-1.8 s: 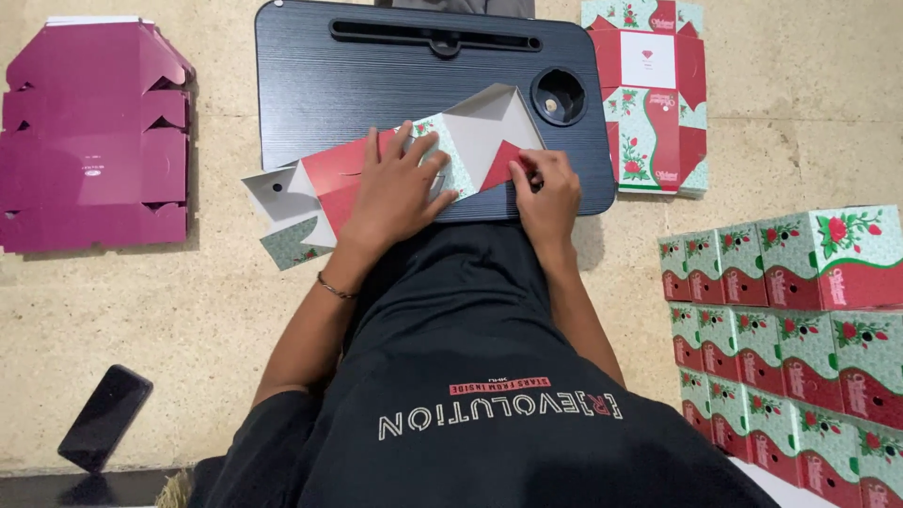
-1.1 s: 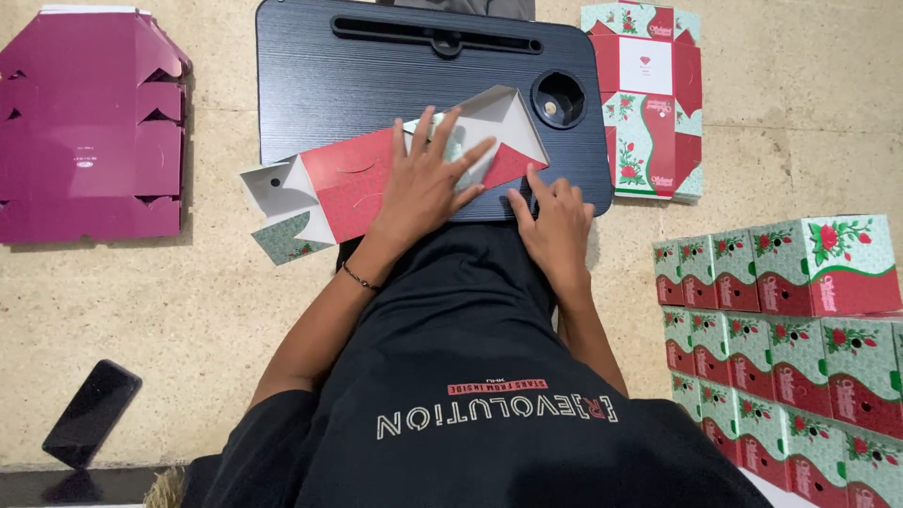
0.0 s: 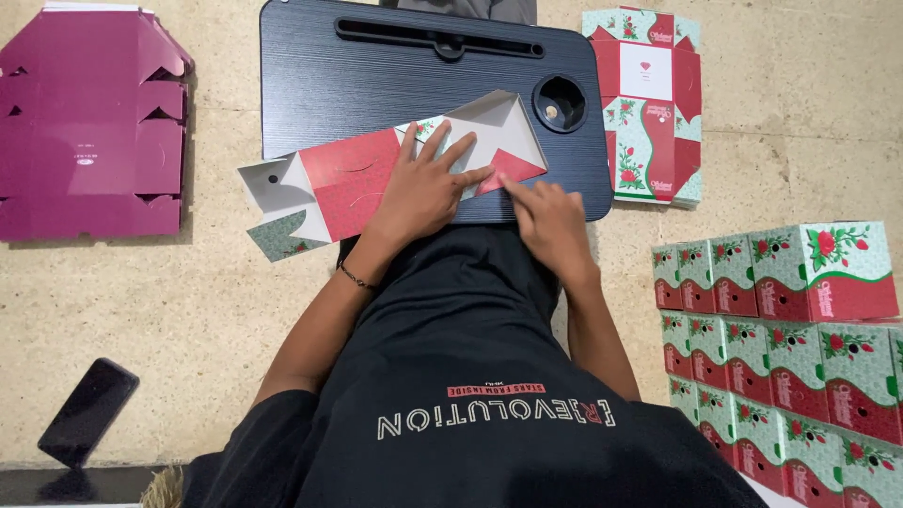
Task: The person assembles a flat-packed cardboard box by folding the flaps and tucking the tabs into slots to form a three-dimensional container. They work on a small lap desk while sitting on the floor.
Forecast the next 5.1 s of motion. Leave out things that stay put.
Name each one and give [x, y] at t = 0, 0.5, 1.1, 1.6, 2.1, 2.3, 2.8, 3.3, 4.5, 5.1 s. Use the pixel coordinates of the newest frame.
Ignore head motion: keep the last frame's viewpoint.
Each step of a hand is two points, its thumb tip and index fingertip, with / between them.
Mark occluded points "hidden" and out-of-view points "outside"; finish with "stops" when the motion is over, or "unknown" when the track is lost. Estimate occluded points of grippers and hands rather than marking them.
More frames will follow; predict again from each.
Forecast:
red and green floral cardboard box: [395, 171] [396, 172] [394, 169] [435, 136] [430, 135] [434, 140] [439, 145] [446, 140] [461, 124] [454, 101]
left hand: [463, 184]/[491, 174] [465, 185]/[490, 173] [473, 178]/[496, 162] [322, 171]/[292, 125] [380, 159]/[375, 152] [390, 152]/[385, 146] [400, 150]/[397, 151] [428, 161]/[421, 153] [439, 171]/[443, 173] [432, 168]/[444, 150]
right hand: [516, 203]/[503, 184] [483, 213]/[482, 189] [482, 206]/[486, 189] [532, 160]/[543, 149] [446, 148]/[444, 146] [438, 157]/[432, 155] [435, 160]/[424, 160] [436, 157]/[425, 158] [480, 155]/[478, 153] [458, 158]/[449, 151]

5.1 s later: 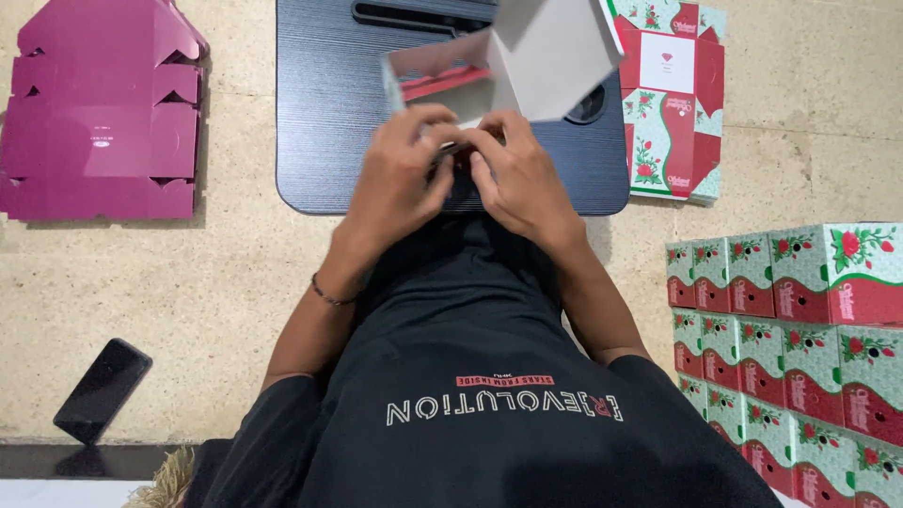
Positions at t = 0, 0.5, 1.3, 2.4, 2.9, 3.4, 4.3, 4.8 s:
red and green floral cardboard box: [473, 87] [460, 107] [464, 105] [441, 82] [464, 75] [486, 103] [468, 136] [462, 134]
left hand: [447, 157]/[461, 138] [423, 146]/[440, 119] [440, 143]/[444, 146] [430, 128]/[429, 134] [439, 131]/[437, 131] [433, 134]/[434, 132] [419, 97]/[409, 110] [405, 111]/[404, 120]
right hand: [475, 147]/[465, 139] [499, 109]/[493, 106] [468, 134]/[452, 141] [518, 125]/[518, 128] [459, 169]/[455, 163] [549, 38]/[580, 9] [519, 132]/[553, 158] [522, 153]/[538, 166]

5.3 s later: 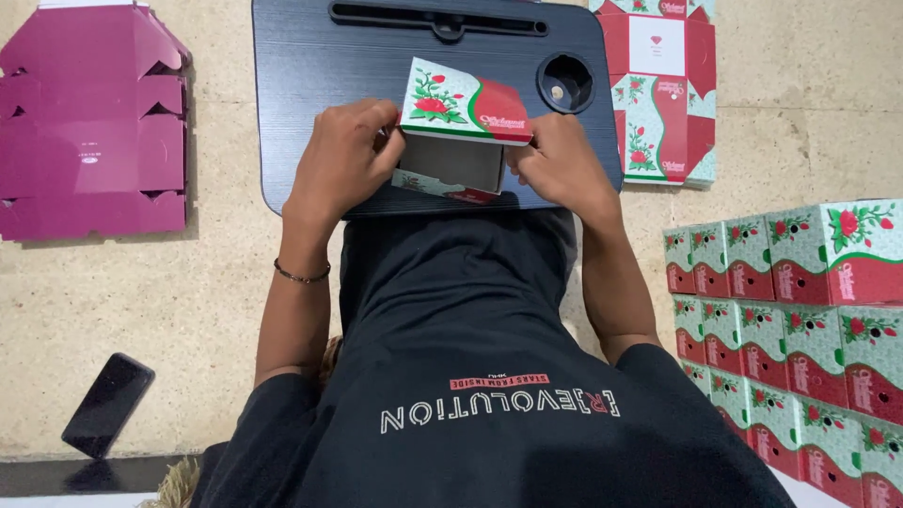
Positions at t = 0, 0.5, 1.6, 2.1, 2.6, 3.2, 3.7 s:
red and green floral cardboard box: [456, 130] [482, 127] [492, 114] [491, 111] [489, 109] [486, 113] [483, 117]
left hand: [399, 123]/[394, 140] [405, 141]/[388, 104] [458, 156]/[467, 146] [458, 152]/[470, 144] [456, 150]/[465, 145] [452, 159]/[456, 148] [450, 142]/[439, 112]
right hand: [516, 149]/[515, 173] [532, 163]/[554, 119] [549, 149]/[549, 140] [550, 142]/[551, 138] [549, 145]/[551, 142] [545, 151]/[547, 145] [547, 140]/[549, 141]

